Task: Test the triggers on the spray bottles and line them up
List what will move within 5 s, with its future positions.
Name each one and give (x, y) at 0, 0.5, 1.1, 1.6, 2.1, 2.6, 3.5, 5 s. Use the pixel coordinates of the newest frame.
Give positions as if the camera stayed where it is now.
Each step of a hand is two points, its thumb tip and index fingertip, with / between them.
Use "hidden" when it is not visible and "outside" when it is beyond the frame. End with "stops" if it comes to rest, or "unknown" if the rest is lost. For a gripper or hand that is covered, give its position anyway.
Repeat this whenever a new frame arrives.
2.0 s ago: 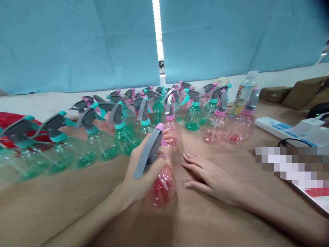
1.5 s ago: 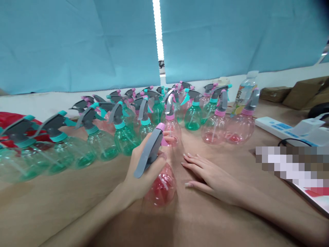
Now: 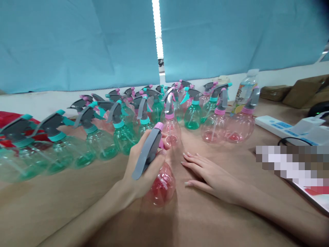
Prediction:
pink spray bottle with grey trigger head: (158, 173) (159, 174) (159, 172) (159, 172) (159, 172) (159, 172) (158, 172) (209, 149)
left hand: (166, 152)/(167, 138) (167, 152)/(166, 147) (166, 151)/(167, 135) (167, 150)/(170, 139) (166, 150)/(169, 139) (166, 151)/(170, 139) (163, 155)/(167, 145) (227, 132)/(215, 114)
right hand: (186, 186)/(181, 163) (186, 185)/(181, 163) (185, 185)/(182, 162) (185, 186)/(181, 162) (186, 186)/(182, 162) (186, 186)/(181, 163) (186, 186)/(181, 163) (199, 163)/(199, 142)

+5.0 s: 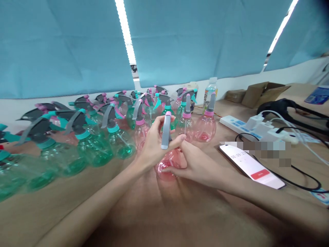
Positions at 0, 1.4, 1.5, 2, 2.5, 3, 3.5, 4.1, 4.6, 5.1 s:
pink spray bottle with grey trigger head: (169, 156) (164, 129) stops
pink spray bottle with grey trigger head: (186, 123) (186, 123) (186, 123) (186, 123) (187, 128) (177, 158) (141, 180) (118, 175) stops
left hand: (186, 138)/(176, 122) (155, 172)/(159, 164) (157, 170)/(160, 164) (167, 169)/(171, 168) (170, 169)/(173, 171) (185, 157)/(174, 134) (147, 160)/(149, 148) (123, 157)/(127, 149) (126, 155)/(119, 156) (123, 158)/(116, 157)
right hand: (164, 170)/(166, 149) (166, 136)/(168, 124) (174, 136)/(174, 129) (184, 131)/(191, 120) (182, 132)/(188, 123) unknown

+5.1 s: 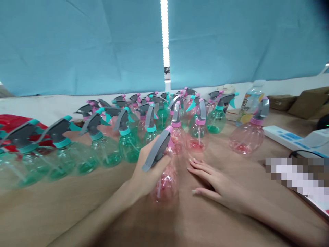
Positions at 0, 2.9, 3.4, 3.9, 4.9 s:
pink spray bottle with grey trigger head: (163, 173) hidden hidden (189, 181) (191, 185)

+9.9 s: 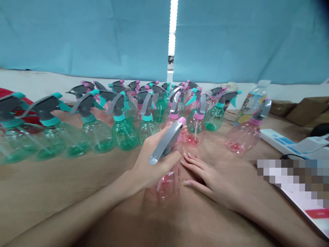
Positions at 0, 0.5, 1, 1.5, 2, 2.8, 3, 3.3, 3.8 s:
pink spray bottle with grey trigger head: (168, 169) (167, 170) (166, 171) (167, 170) (166, 170) (166, 168) (165, 168) (165, 168) (197, 159)
left hand: (173, 152)/(171, 151) (176, 155)/(184, 139) (177, 150)/(183, 142) (175, 151)/(182, 139) (175, 150)/(180, 142) (174, 150)/(177, 143) (174, 150)/(177, 144) (175, 149)/(182, 137) (209, 140)/(217, 128)
right hand: (187, 183)/(181, 162) (187, 183)/(181, 163) (187, 183)/(182, 163) (186, 184)/(181, 162) (186, 183)/(182, 162) (186, 184)/(180, 162) (186, 184)/(181, 162) (185, 184)/(180, 162) (220, 181)/(210, 151)

